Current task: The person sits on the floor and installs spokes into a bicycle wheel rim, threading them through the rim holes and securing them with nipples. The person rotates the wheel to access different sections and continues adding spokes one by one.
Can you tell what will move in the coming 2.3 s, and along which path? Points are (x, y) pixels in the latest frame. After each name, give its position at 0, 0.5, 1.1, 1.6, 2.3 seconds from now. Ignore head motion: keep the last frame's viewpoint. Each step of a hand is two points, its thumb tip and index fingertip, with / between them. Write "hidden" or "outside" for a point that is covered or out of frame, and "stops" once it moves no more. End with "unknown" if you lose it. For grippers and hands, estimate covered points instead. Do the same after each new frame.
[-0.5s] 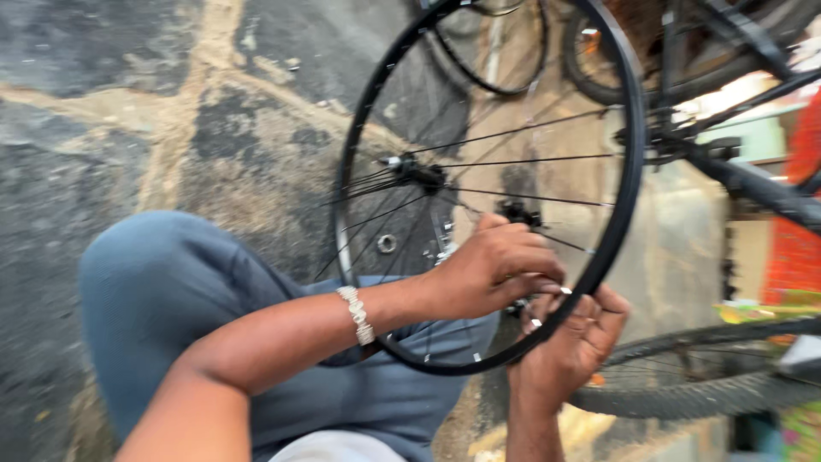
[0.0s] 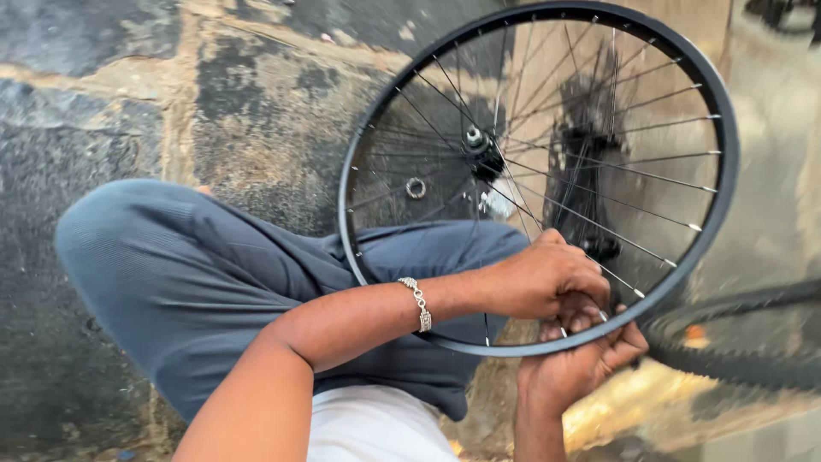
black spoked bicycle wheel: (534, 177) (488, 188) (526, 189) (506, 157) (513, 157)
left hand: (589, 314)/(596, 312) (548, 314)/(550, 310) (589, 304)/(593, 291) (577, 268)/(597, 232) (445, 168)/(436, 101)
right hand: (608, 313)/(611, 318) (567, 312)/(571, 307) (616, 309)/(603, 301) (635, 286)/(628, 272) (638, 289)/(635, 281)

